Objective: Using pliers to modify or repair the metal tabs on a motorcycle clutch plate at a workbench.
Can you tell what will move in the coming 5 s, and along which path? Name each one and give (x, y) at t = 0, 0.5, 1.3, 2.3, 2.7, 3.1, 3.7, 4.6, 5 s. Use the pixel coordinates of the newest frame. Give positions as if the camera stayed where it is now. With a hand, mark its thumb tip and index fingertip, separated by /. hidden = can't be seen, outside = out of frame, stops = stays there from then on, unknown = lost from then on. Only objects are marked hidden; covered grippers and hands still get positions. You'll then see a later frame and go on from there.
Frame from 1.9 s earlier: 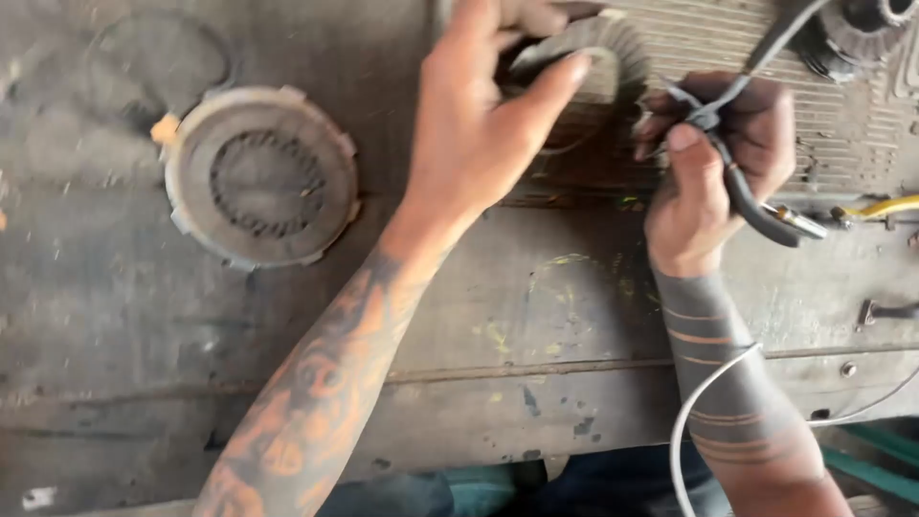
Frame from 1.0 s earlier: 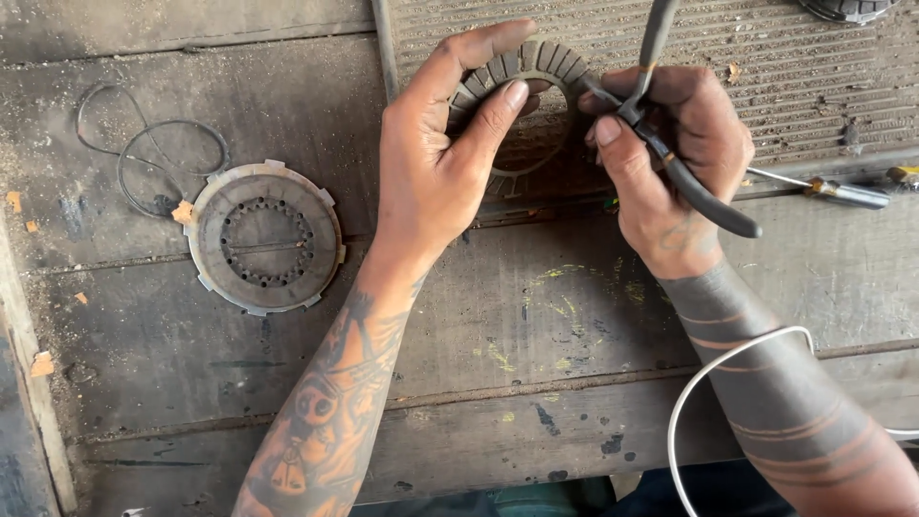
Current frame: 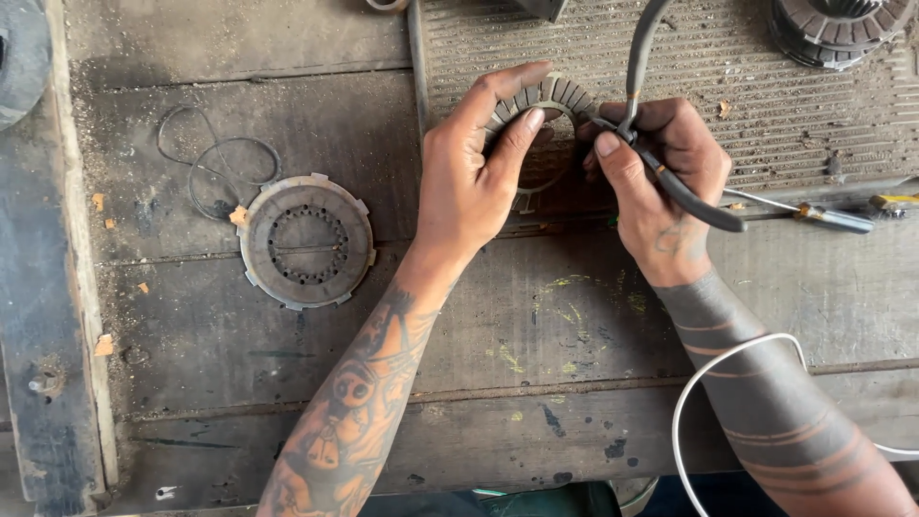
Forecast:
black-handled pliers: (643, 138) (642, 129) (631, 135) (638, 132) (629, 133) (620, 122) (624, 120) (624, 126) (617, 129)
right hand: (604, 131)/(615, 124) (602, 125)/(608, 122) (592, 138)/(600, 128) (602, 125)/(606, 113) (599, 133)/(610, 129) (597, 128)/(599, 121) (596, 130)/(598, 130) (597, 132)/(601, 134) (587, 138)/(596, 137)

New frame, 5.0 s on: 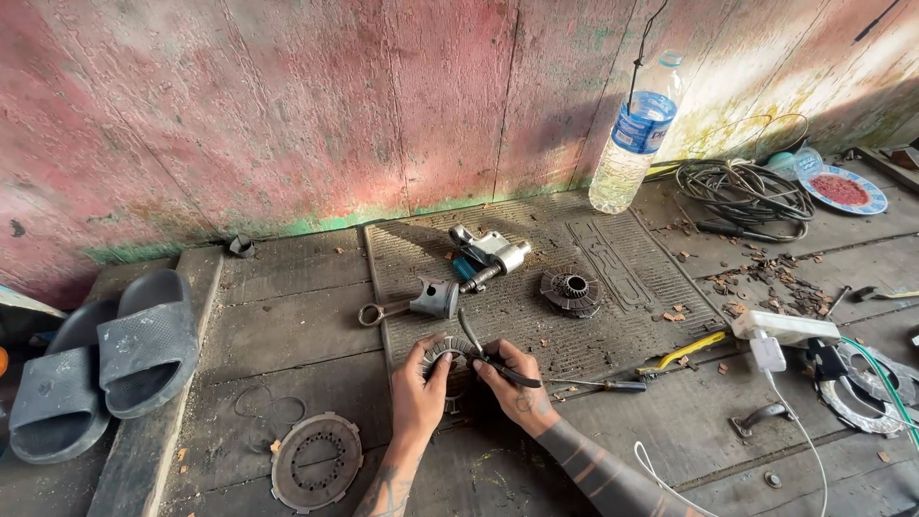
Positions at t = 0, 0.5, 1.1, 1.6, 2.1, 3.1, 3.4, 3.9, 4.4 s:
black-handled pliers: (488, 356) (489, 357) (490, 354) (495, 355) (496, 352) (509, 353) (505, 353) (493, 354) (492, 355)
left hand: (448, 355)/(445, 333) (448, 354)/(445, 335) (448, 354)/(444, 338) (444, 351)/(442, 332) (445, 354)/(444, 333) (440, 352)/(436, 334) (431, 353)/(426, 336) (435, 349)/(429, 328) (436, 349)/(433, 330)
right hand: (475, 362)/(481, 363) (475, 362)/(483, 363) (478, 357)/(478, 354) (475, 361)/(477, 356) (478, 356)/(480, 352) (494, 357)/(492, 351) (490, 356)/(491, 347) (476, 359)/(478, 349) (475, 361)/(478, 355)

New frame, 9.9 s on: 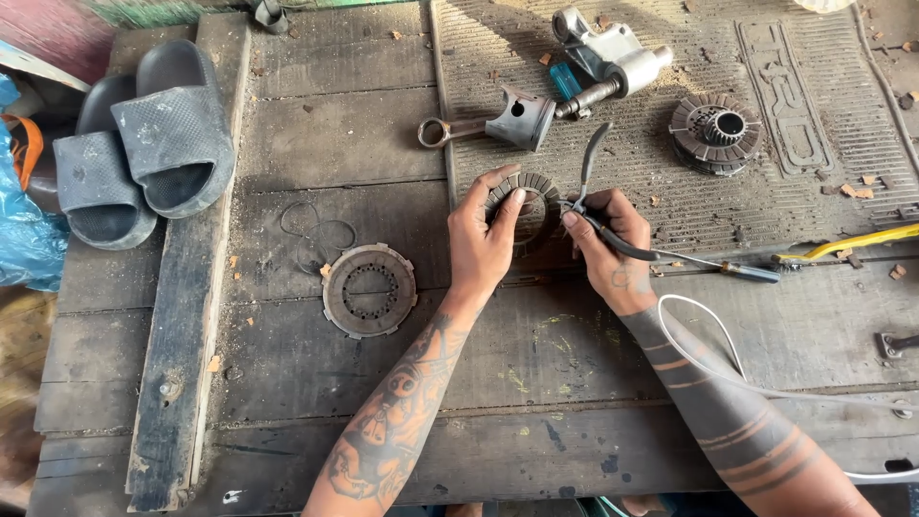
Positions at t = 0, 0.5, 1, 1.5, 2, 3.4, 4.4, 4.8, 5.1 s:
black-handled pliers: (590, 205) (603, 203) (605, 184) (614, 181) (615, 184) (613, 201) (607, 205) (603, 206) (598, 208)
left hand: (516, 189)/(515, 163) (516, 188)/(509, 162) (515, 188)/(508, 161) (522, 187)/(516, 163) (517, 187)/(506, 180) (524, 189)/(524, 166) stops
right hand: (563, 212)/(570, 212) (575, 210)/(584, 206) (601, 188)/(608, 213) (596, 186)/(614, 196) (594, 189)/(612, 203) (591, 204)/(596, 205) (581, 204)/(585, 202) (575, 208)/(580, 205) (573, 211)/(579, 204)

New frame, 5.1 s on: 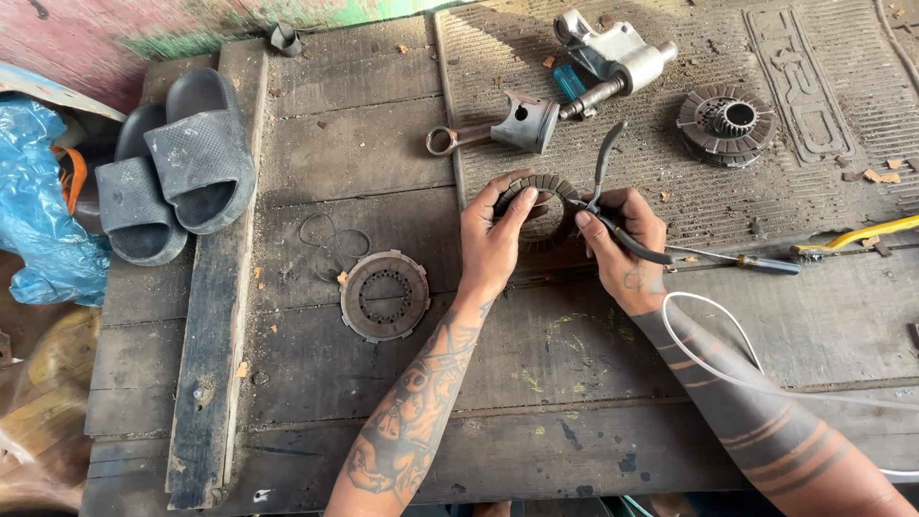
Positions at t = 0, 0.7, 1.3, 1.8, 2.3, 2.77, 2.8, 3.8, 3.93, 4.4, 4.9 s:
black-handled pliers: (605, 207) (614, 204) (608, 204) (612, 203) (624, 200) (619, 201) (617, 201) (606, 208) (617, 201) stops
left hand: (532, 192)/(534, 170) (531, 192)/(532, 171) (530, 192)/(530, 170) (528, 189)/(526, 166) (514, 188)/(516, 168) (512, 194)/(511, 177) (515, 196)/(514, 179) (529, 192)/(533, 167) stops
right hand: (579, 211)/(585, 204) (588, 202)/(595, 202) (585, 206)/(591, 201) (588, 205)/(596, 198) (602, 200)/(606, 199) (594, 201)/(599, 197) (593, 200)/(598, 197) (585, 207)/(591, 201) (592, 202)/(598, 196) stops

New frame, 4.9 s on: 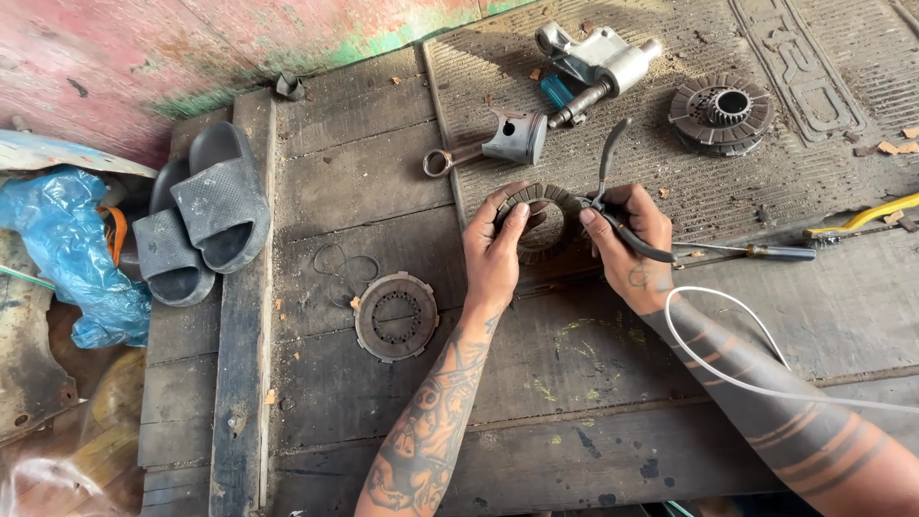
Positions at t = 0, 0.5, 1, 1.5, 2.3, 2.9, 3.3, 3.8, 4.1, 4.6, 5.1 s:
left hand: (520, 203)/(523, 178) (520, 204)/(522, 179) (520, 204)/(522, 179) (517, 204)/(517, 180) (516, 204)/(517, 181) (522, 203)/(511, 185) (524, 208)/(510, 194) stops

